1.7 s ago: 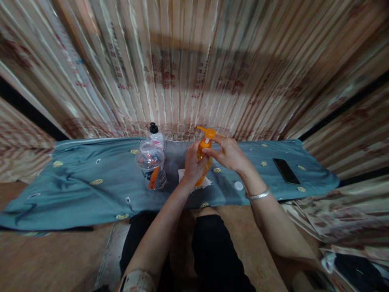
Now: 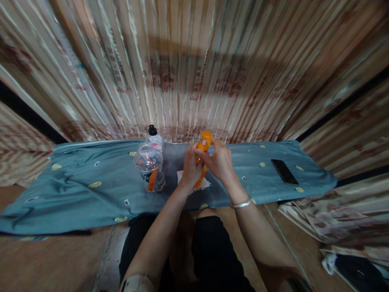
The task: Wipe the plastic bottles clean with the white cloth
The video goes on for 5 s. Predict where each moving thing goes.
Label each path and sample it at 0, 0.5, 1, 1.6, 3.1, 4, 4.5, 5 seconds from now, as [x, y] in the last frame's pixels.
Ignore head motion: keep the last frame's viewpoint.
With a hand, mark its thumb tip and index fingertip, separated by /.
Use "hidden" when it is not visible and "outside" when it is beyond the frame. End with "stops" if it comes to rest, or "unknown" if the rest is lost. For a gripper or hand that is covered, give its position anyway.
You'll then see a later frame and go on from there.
orange pump bottle: [201, 162] [201, 162] [202, 163] [200, 164] [194, 164] [189, 165] [196, 163] [194, 162]
white cloth: [197, 184] [197, 184] [197, 184] [197, 184] [197, 184] [205, 177] [204, 162] [206, 163]
left hand: [207, 154]/[203, 145] [206, 154]/[203, 145] [206, 155]/[201, 144] [204, 158]/[196, 142] [204, 166]/[191, 147] [199, 168]/[183, 151] unknown
right hand: [195, 148]/[201, 144] [197, 149]/[203, 145] [196, 150]/[200, 143] [194, 151]/[195, 147] [206, 155]/[203, 152] [198, 165]/[203, 168] [201, 159]/[197, 148] [207, 158]/[192, 157]

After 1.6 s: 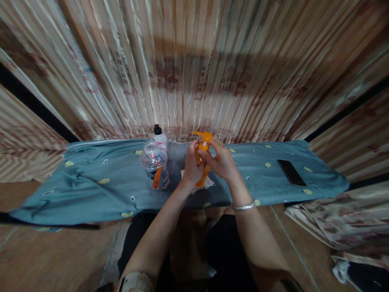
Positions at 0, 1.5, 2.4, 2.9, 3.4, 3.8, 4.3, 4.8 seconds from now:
orange pump bottle: [202, 162] [197, 163] [192, 164] [199, 162] [196, 161] [199, 159] [200, 155] [203, 157]
white cloth: [199, 184] [199, 184] [208, 176] [207, 161] [209, 161] [210, 152] [208, 156] [209, 173]
left hand: [207, 156]/[199, 141] [206, 165]/[194, 146] [202, 166]/[186, 150] unknown
right hand: [197, 150]/[198, 146] [209, 154]/[206, 152] [201, 164]/[206, 167] [204, 157]/[200, 147] [209, 157]/[195, 156] [204, 156]/[206, 143] [197, 167]/[210, 149] [200, 177]/[200, 166]

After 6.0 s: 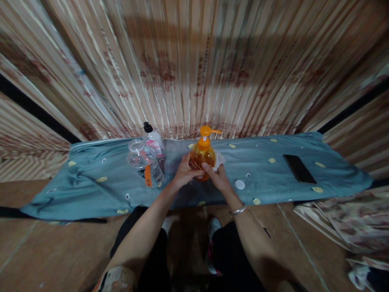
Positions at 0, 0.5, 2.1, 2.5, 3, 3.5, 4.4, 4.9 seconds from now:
orange pump bottle: [204, 156] [187, 149] [186, 149] [184, 149] [190, 151] [193, 152] [191, 149] [189, 149]
white cloth: [218, 161] [199, 161] [198, 163] [191, 145] [197, 162] [203, 162] [198, 167] [201, 160]
right hand: [202, 163]/[199, 161] [191, 175]/[196, 156] [195, 165]/[194, 167] [183, 166]/[187, 144] [189, 177]/[198, 158] [197, 163]/[191, 160] [190, 175]/[198, 159] [197, 157]/[192, 157]

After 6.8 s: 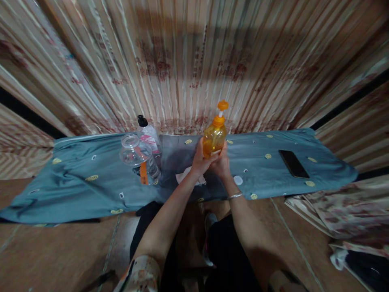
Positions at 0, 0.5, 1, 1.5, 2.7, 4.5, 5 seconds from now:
orange pump bottle: [214, 138] [229, 135] [233, 137] [234, 138] [233, 142] stops
white cloth: [188, 178] [188, 178] [188, 178] [188, 178] [192, 179] [196, 181] [196, 181]
pink-labeled bottle with black cap: [150, 140] [150, 140] [150, 140] [150, 140] [150, 140] [186, 163] [184, 174]
left hand: [218, 156]/[207, 136] [226, 159]/[219, 148] unknown
right hand: [205, 157]/[223, 140] [217, 149]/[239, 137] [220, 148]/[243, 139] [218, 150]/[245, 139] [195, 163]/[197, 150] [187, 162]/[194, 150] [187, 151]/[190, 148]

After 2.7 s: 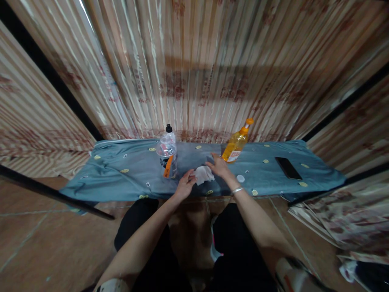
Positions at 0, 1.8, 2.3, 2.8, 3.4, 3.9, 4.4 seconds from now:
pink-labeled bottle with black cap: [170, 139] [202, 157] [201, 164] [200, 163] stops
left hand: [198, 177]/[195, 171] [206, 175]/[197, 162] [202, 181]/[194, 166] [200, 181]/[194, 167] stops
right hand: [205, 162]/[207, 152] [202, 156]/[207, 150] [204, 147]/[204, 147] stops

